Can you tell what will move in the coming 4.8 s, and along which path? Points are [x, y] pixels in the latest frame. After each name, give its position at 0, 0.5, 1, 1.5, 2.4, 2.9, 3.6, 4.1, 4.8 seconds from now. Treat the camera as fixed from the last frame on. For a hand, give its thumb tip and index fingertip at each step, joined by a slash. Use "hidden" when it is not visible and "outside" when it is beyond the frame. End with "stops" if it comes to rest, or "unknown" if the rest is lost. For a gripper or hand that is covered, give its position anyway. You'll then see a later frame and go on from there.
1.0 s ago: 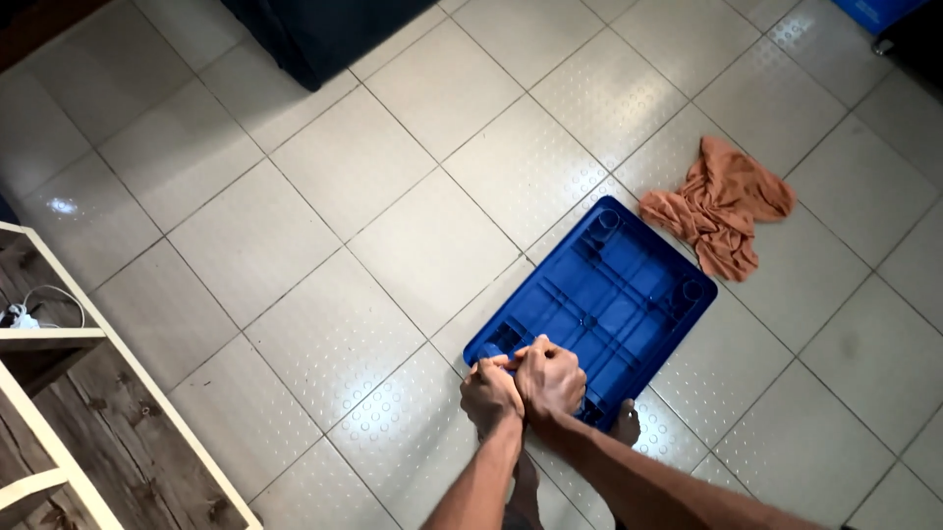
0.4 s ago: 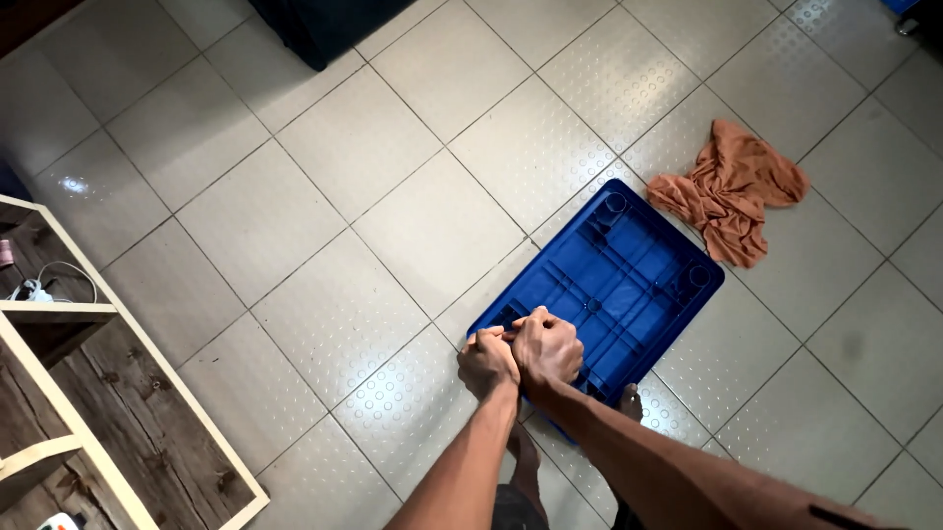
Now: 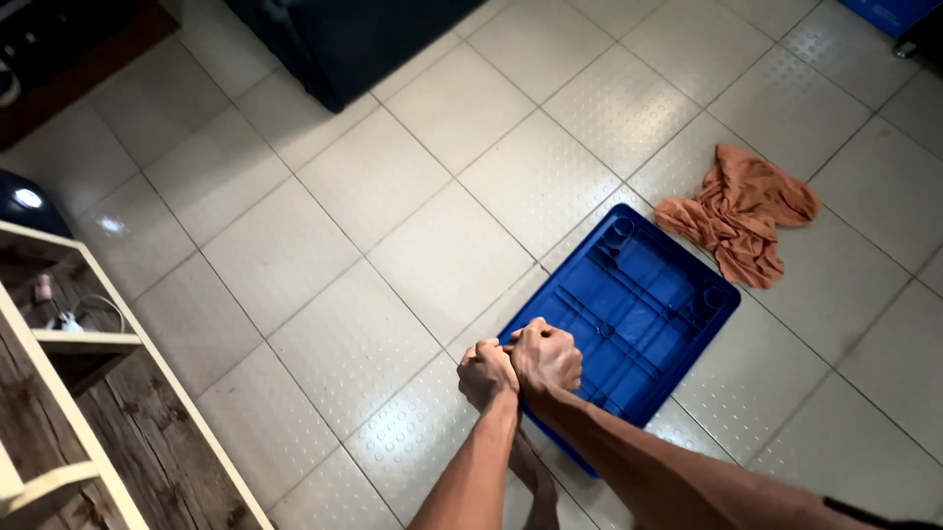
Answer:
left hand: [488, 343]/[498, 345] [547, 335]/[499, 334] outside outside unknown
right hand: [539, 322]/[516, 338] [608, 363]/[593, 368] outside outside unknown

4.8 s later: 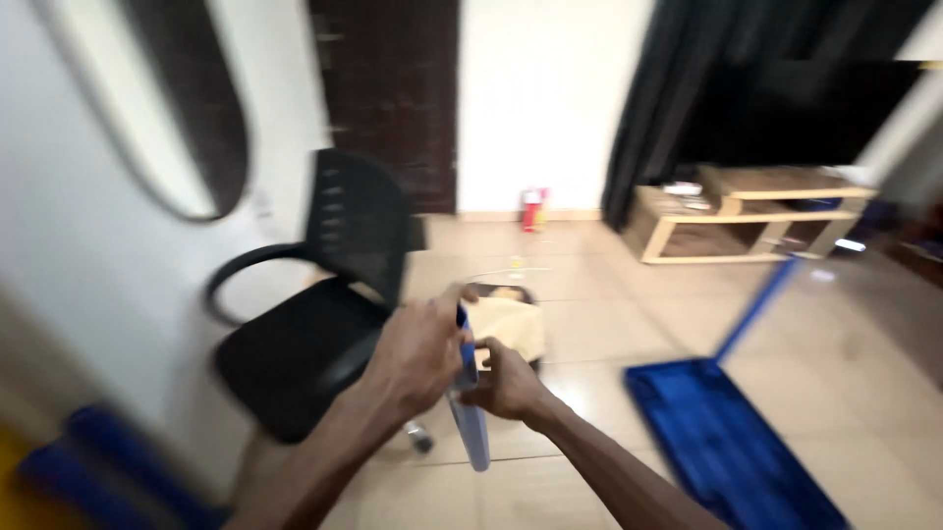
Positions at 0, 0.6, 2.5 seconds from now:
blue plastic table leg: [469, 389] [710, 332] hidden
left hand: [470, 337]/[471, 304] [811, 98]/[813, 65] unknown
right hand: [460, 405]/[471, 357] [673, 378]/[710, 379] unknown

